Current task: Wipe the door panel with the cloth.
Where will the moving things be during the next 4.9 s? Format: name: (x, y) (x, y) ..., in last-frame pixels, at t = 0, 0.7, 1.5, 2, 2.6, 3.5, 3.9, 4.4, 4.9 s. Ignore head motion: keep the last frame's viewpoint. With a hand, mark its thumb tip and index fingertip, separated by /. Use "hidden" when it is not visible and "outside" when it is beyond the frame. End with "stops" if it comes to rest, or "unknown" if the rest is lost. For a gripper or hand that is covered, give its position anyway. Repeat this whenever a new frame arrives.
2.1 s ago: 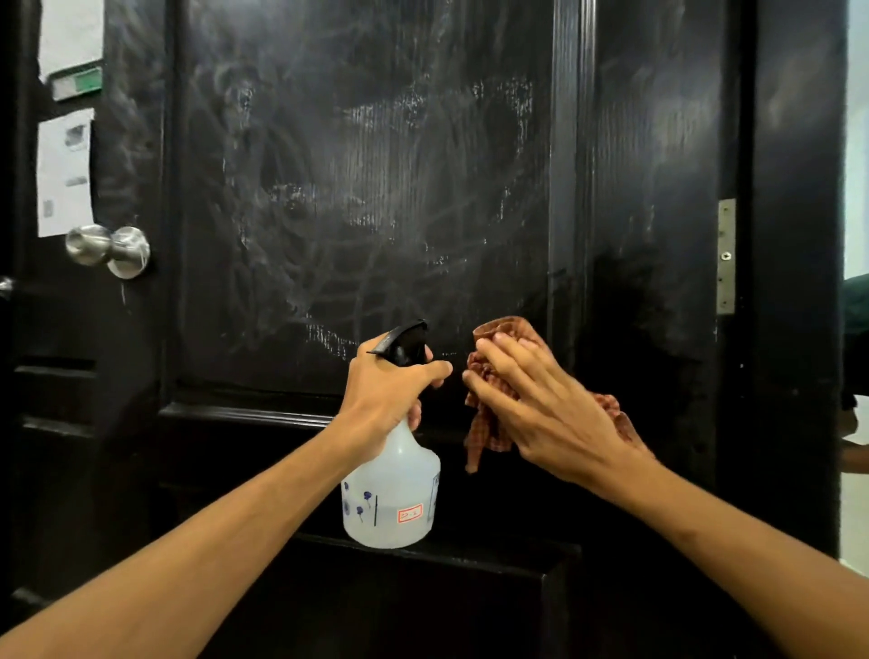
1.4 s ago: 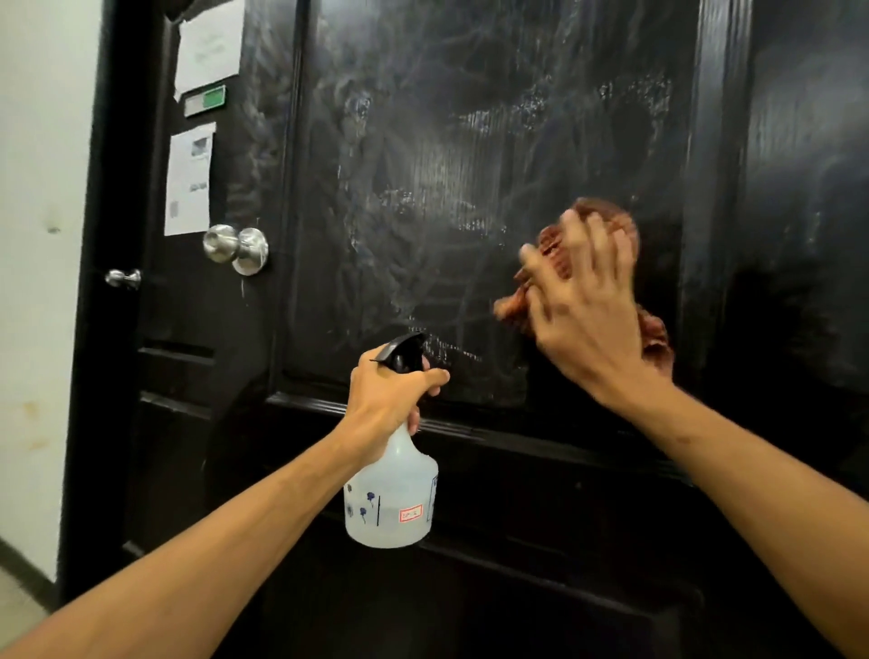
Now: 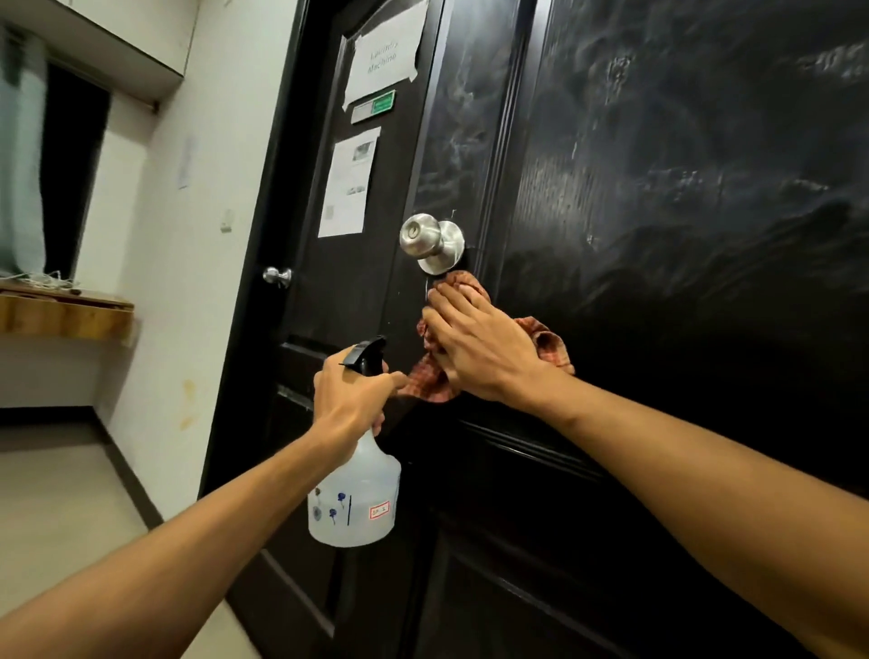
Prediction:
translucent white spray bottle with black trigger: (357, 465) (332, 459) (367, 474) (426, 484) (690, 533) outside outside outside outside
red-orange checkered cloth: (462, 337) (411, 377) (476, 402) (616, 360) outside outside outside outside outside
left hand: (400, 378)/(386, 378) (376, 373)/(365, 370) (412, 393)/(401, 388) (484, 388)/(476, 386) (850, 419)/(816, 419) outside outside outside outside
right hand: (441, 353)/(438, 318) (396, 405)/(377, 354) (472, 429)/(462, 386) (611, 385)/(598, 320) outside outside outside outside outside

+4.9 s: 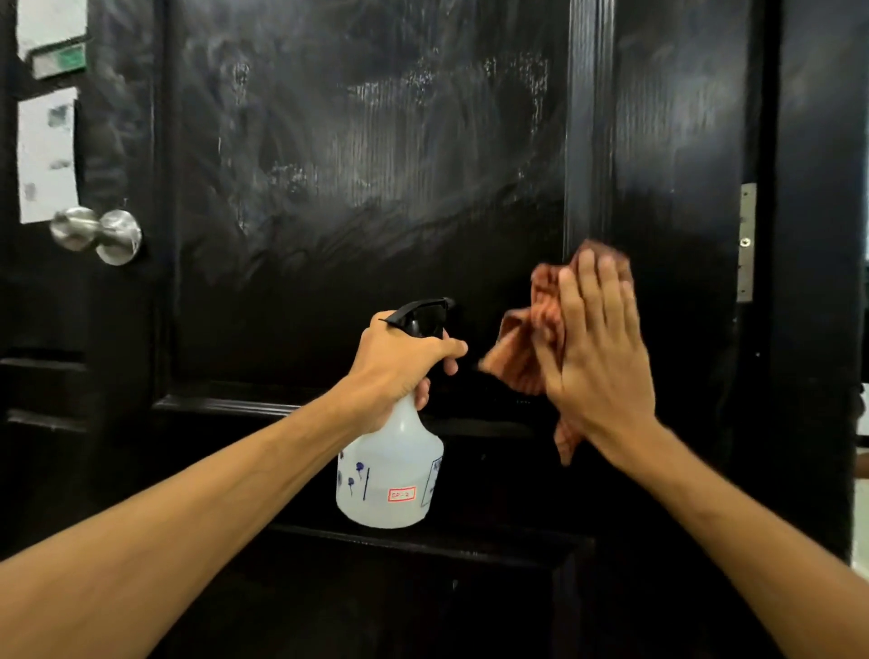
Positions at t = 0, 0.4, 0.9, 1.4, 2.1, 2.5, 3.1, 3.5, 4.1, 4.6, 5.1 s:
translucent white spray bottle with black trigger: (394, 443) (330, 473) (355, 486) (359, 485) (259, 521) (119, 533) (42, 496) outside (52, 465) (40, 454) (105, 429)
red-orange checkered cloth: (551, 333) (435, 392) (582, 407) (582, 402) (398, 391) (225, 379) (132, 387) (106, 477) (197, 368) (168, 363) (331, 296)
left hand: (459, 349)/(446, 355) (397, 377)/(381, 378) (421, 390)/(407, 392) (428, 386)/(412, 385) (317, 419)/(307, 422) (174, 423)/(166, 425) (92, 401)/(84, 401) (46, 400)/(35, 397) (108, 367)/(101, 374) (95, 357)/(87, 362) (167, 332)/(161, 332)
right hand: (545, 330)/(580, 269) (418, 412)/(421, 347) (564, 425)/(584, 352) (570, 417)/(582, 347) (370, 418)/(375, 352) (197, 409)/(203, 350) (121, 405)/(87, 357) (91, 482)/(54, 446) (195, 348)/(177, 335) (165, 359)/(143, 323) (342, 293)/(326, 255)

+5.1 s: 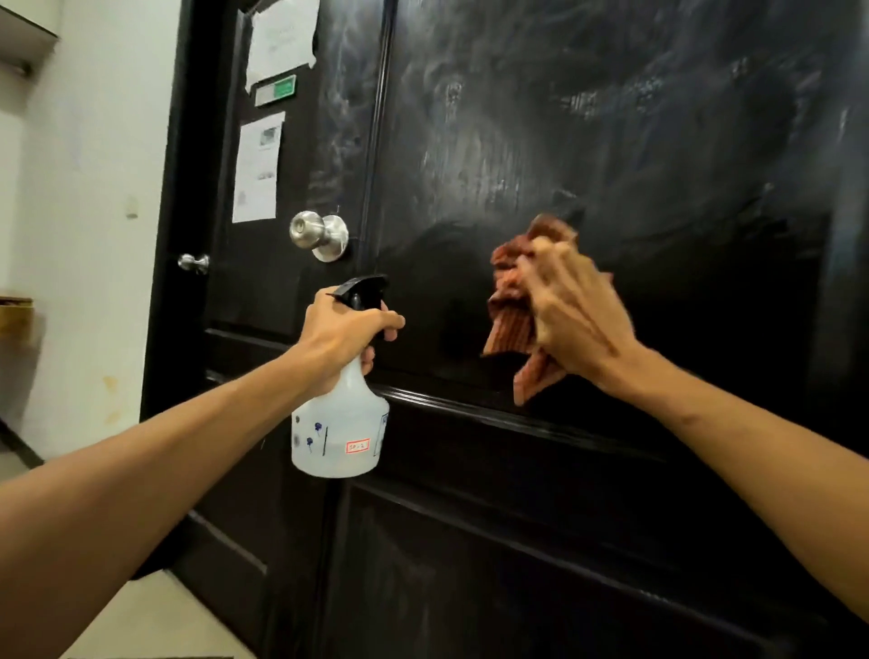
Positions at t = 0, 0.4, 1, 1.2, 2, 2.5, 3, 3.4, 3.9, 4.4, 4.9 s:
translucent white spray bottle with black trigger: (344, 401) (462, 415) (638, 424) (671, 411) (581, 350) (434, 337) (348, 350) (306, 325) (237, 365) (237, 361) (304, 423)
red-orange checkered cloth: (532, 302) (717, 273) (861, 298) (857, 314) (848, 204) (542, 260) (458, 212) (397, 226) (374, 299) (337, 316) (452, 408)
left hand: (396, 323)/(388, 322) (528, 331)/(516, 330) (739, 331)/(715, 334) (782, 317)/(755, 322) (665, 261)/(636, 272) (499, 256)/(480, 269) (397, 274)/(385, 280) (357, 252)/(346, 259) (312, 303)/(297, 302) (295, 312)/(281, 307) (359, 378)/(346, 374)
right hand: (545, 299)/(532, 260) (723, 300)/(703, 241) outside (848, 325)/(861, 258) (828, 210)/(858, 145) (530, 278)/(513, 234) (446, 216)/(444, 178) (399, 245)/(384, 208) (384, 311)/(368, 271) (336, 343)/(333, 288) (447, 424)/(451, 383)

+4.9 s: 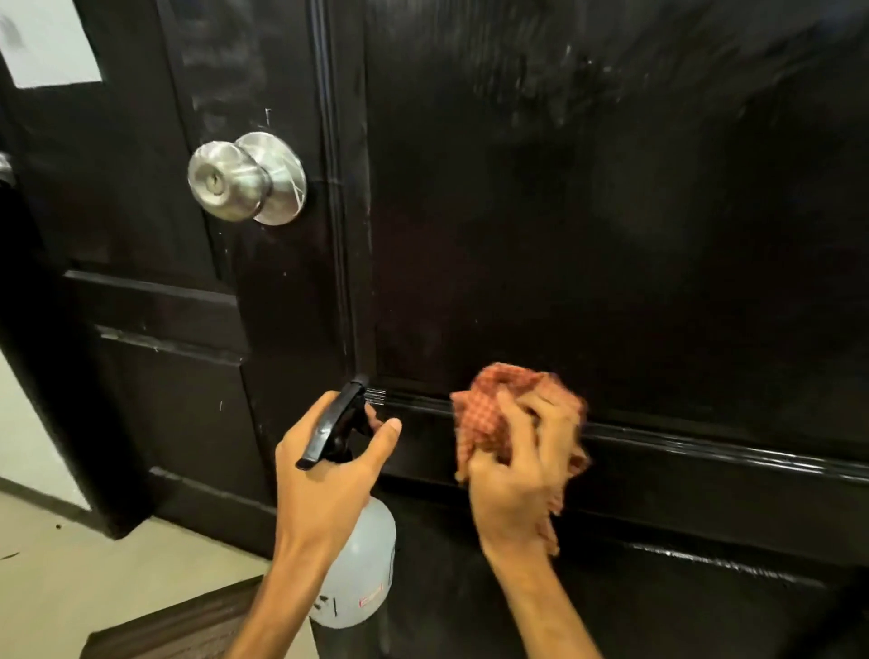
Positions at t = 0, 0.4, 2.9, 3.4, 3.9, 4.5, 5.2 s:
translucent white spray bottle with black trigger: (349, 527) (359, 524) (859, 576) outside outside (630, 382) (256, 117)
red-orange checkered cloth: (513, 421) (598, 428) hidden hidden outside (837, 134) (550, 60)
left hand: (394, 422)/(379, 429) (407, 425)/(392, 430) outside outside outside (702, 225)/(670, 245) outside
right hand: (506, 435)/(510, 392) (596, 419)/(605, 409) unknown

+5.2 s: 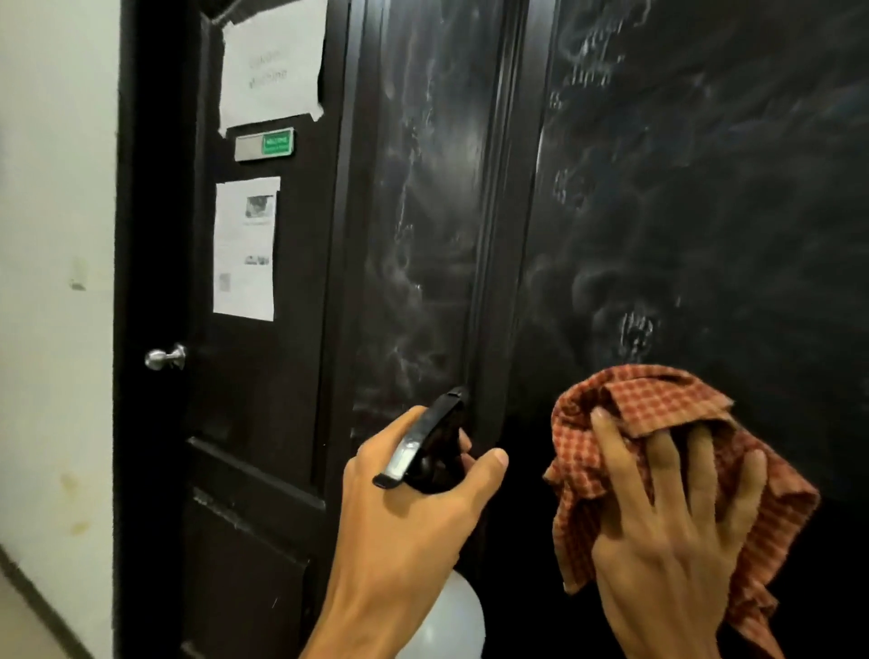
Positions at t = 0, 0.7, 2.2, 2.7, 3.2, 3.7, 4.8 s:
translucent white spray bottle with black trigger: (432, 584) (406, 62) outside outside outside outside outside
red-orange checkered cloth: (668, 469) outside outside outside outside outside outside
left hand: (506, 450)/(475, 461) outside outside outside outside outside outside
right hand: (629, 492)/(612, 408) outside outside outside outside outside outside

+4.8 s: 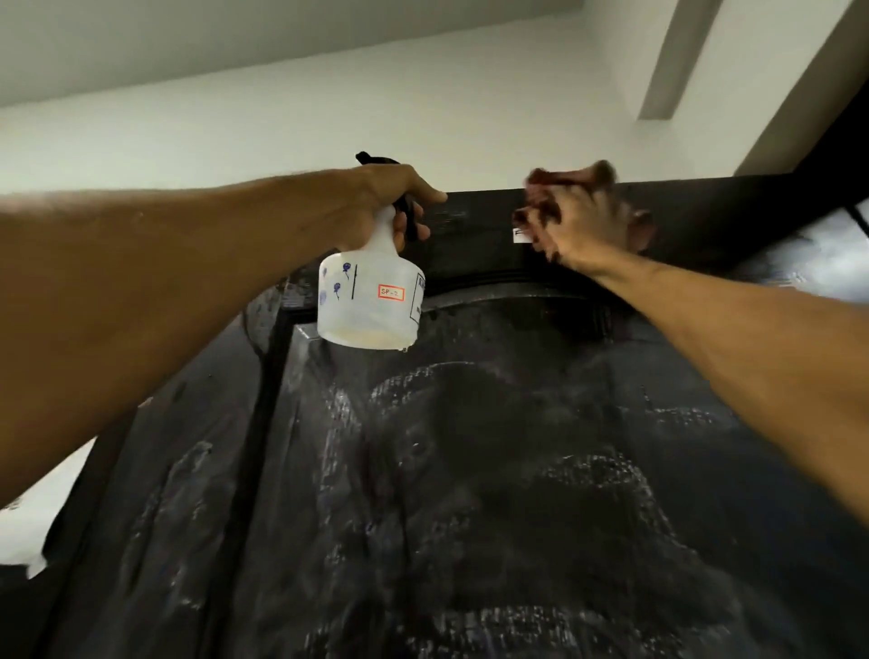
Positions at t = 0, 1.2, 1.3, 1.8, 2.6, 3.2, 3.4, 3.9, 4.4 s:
translucent white spray bottle with black trigger: (373, 274) (36, 320) (46, 325) (87, 312) (576, 309) (659, 301) (676, 355) (520, 378) (234, 407)
red-orange checkered cloth: (577, 213) (215, 276) (257, 254) (289, 277) (698, 254) (795, 263) (804, 292) (752, 304) (519, 326)
left hand: (441, 206)/(416, 212) (123, 252)/(92, 260) (131, 256)/(100, 267) (185, 242)/(158, 248) (644, 235)/(638, 239) (742, 230)/(724, 241) (751, 279)/(735, 288) (612, 299)/(595, 309) (350, 318)/(316, 333)
right hand: (542, 215)/(545, 198) (194, 279)/(179, 247) (237, 260)/(232, 226) (266, 289)/(257, 249) (686, 241)/(670, 212) (776, 260)/(759, 220) (792, 286)/(760, 252) (705, 324)/(711, 268) (486, 319)/(487, 278)

